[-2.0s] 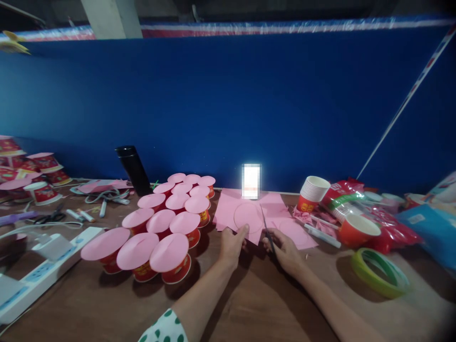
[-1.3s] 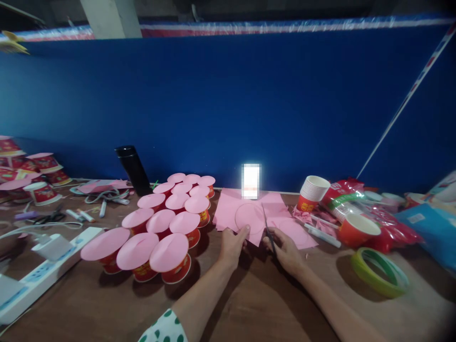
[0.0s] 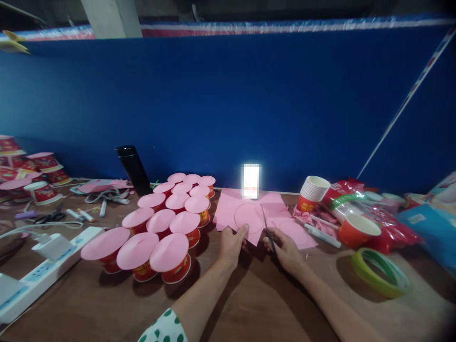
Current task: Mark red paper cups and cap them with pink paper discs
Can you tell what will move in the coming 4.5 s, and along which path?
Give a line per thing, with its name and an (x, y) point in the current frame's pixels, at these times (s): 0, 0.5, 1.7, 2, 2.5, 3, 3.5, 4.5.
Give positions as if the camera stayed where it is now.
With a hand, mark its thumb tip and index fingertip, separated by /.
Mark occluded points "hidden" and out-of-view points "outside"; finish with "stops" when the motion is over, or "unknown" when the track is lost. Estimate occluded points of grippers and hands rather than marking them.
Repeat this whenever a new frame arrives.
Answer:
left hand: (248, 224)/(242, 234) (248, 224)/(244, 234) (258, 229)/(254, 226) stops

